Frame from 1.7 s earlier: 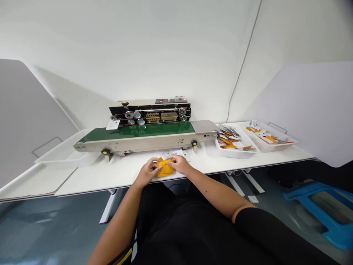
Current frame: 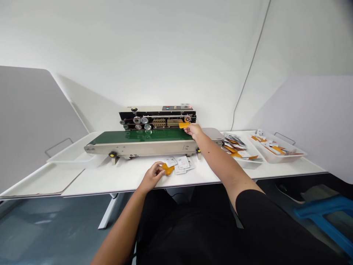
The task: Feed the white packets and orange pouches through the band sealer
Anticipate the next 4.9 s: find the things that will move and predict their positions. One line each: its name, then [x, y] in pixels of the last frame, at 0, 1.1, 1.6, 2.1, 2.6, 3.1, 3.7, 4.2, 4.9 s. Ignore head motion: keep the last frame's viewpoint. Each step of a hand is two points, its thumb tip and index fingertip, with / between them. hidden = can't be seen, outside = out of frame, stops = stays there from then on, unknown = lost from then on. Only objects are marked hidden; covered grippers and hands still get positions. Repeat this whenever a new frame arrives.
orange pouch: [184, 125] [156, 134] [175, 125] [190, 125] [173, 126] stops
orange pouch: [168, 169] [170, 171] [168, 171] [168, 171] [168, 171] [165, 168] [160, 164] [166, 166] [169, 174]
left hand: [165, 171]/[164, 165] [170, 176]/[170, 167] [170, 174]/[170, 167] [169, 174]/[170, 168] [171, 179]/[171, 167] [168, 172]/[170, 167] [159, 165]/[162, 161] [163, 170]/[163, 166] [165, 171]/[164, 167]
right hand: [186, 125]/[187, 124] [148, 141]/[154, 137] [182, 125]/[181, 124] [192, 126]/[194, 125] [173, 151]/[170, 147] [167, 168]/[165, 165] [166, 171]/[166, 160] [170, 167]/[166, 163] [171, 167]/[166, 166]

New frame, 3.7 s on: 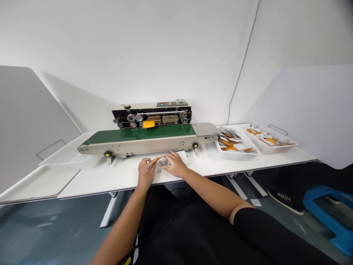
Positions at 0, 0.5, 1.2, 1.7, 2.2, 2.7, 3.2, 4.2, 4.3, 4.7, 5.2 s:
orange pouch: [155, 161] [161, 163] [164, 171] [163, 169] [164, 167] [164, 146] [187, 120] [158, 123] stops
white packet: hidden hidden hidden hidden hidden hidden [168, 159] [163, 164] [162, 163] [156, 165] [161, 163]
left hand: [155, 162]/[158, 158] [159, 167]/[160, 163] [161, 168]/[161, 164] [159, 166]/[158, 163] [161, 166]/[159, 163] [160, 167]/[160, 164] [160, 167]/[161, 165] [159, 171]/[163, 163] [158, 169]/[162, 162] [153, 162]/[155, 159] [157, 164]/[156, 167]
right hand: [163, 168]/[162, 157] [166, 163]/[163, 160] [168, 164]/[162, 163] [168, 163]/[166, 160] [169, 162]/[169, 155] [172, 147]/[171, 147] [190, 119]/[191, 120] [166, 166]/[160, 162] [169, 162]/[164, 158] [162, 168]/[161, 159] [165, 165]/[165, 165]

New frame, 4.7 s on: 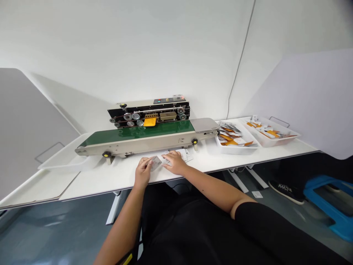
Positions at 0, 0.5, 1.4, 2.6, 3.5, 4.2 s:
white packet: [155, 163] [161, 162] [158, 158] [194, 115] [170, 118] [170, 118]
white packet: hidden hidden hidden [166, 157] [166, 157] [165, 171]
left hand: [152, 161]/[154, 158] [156, 163]/[156, 165] [155, 161]/[155, 161] [159, 164]/[161, 160] [160, 164]/[162, 164] [169, 175]/[168, 158]
right hand: [162, 166]/[160, 157] [165, 163]/[164, 162] [166, 160]/[163, 154] [195, 115]/[198, 111] [170, 142]/[167, 141] [166, 170]/[161, 170]

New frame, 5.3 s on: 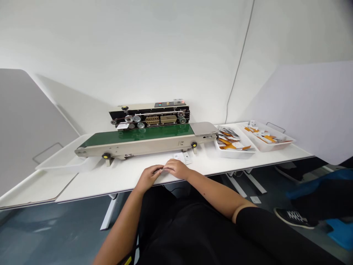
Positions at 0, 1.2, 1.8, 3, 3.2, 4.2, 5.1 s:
white packet: [164, 170] [185, 118] [182, 120] [146, 124] stops
white packet: hidden [179, 159] [179, 159] [170, 161] [163, 165] [162, 168] [196, 111]
left hand: [162, 171]/[164, 167] [158, 167]/[157, 163] [159, 169]/[160, 167] [161, 169]/[161, 168] [161, 170]/[161, 164] [157, 168]/[156, 167] [158, 168]/[157, 164]
right hand: [164, 170]/[162, 171] [190, 121]/[188, 119] [186, 121]/[185, 121] [173, 160]/[167, 157] [169, 162]/[164, 160] [167, 167]/[164, 163] [198, 115]/[197, 112]

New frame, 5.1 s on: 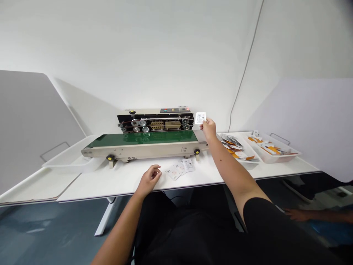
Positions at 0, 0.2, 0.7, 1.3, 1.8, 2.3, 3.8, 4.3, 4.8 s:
white packet: [201, 118] [195, 123] [182, 128] [167, 128] [167, 128] [167, 128] [167, 128] hidden hidden
white packet: [174, 172] [174, 172] [174, 172] [165, 182] [166, 173] [165, 175] [166, 178] [192, 128] [196, 125]
right hand: [203, 122]/[201, 118] [197, 127]/[196, 124] [188, 127]/[188, 124] [173, 191]/[162, 187] [166, 173]/[164, 167] [167, 174]/[166, 169] [166, 177]/[166, 177] [193, 133]/[192, 129] [196, 129]/[195, 126]

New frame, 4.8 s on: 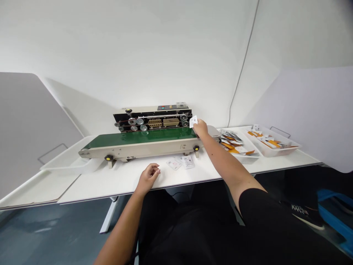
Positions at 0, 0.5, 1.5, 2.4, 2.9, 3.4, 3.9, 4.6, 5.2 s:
white packet: [194, 121] [178, 124] [101, 138] [101, 138] [101, 138] [101, 138] hidden hidden hidden
white packet: [174, 163] [174, 163] [164, 183] [168, 175] [167, 176] [170, 170] [184, 131] [192, 119] [196, 118]
right hand: [195, 126]/[193, 123] [185, 125]/[184, 124] [164, 189]/[157, 185] [167, 172]/[168, 169] [166, 174]/[168, 174] [169, 167]/[169, 166] [188, 131]/[188, 129] [194, 121]/[195, 120] [194, 120]/[196, 118]

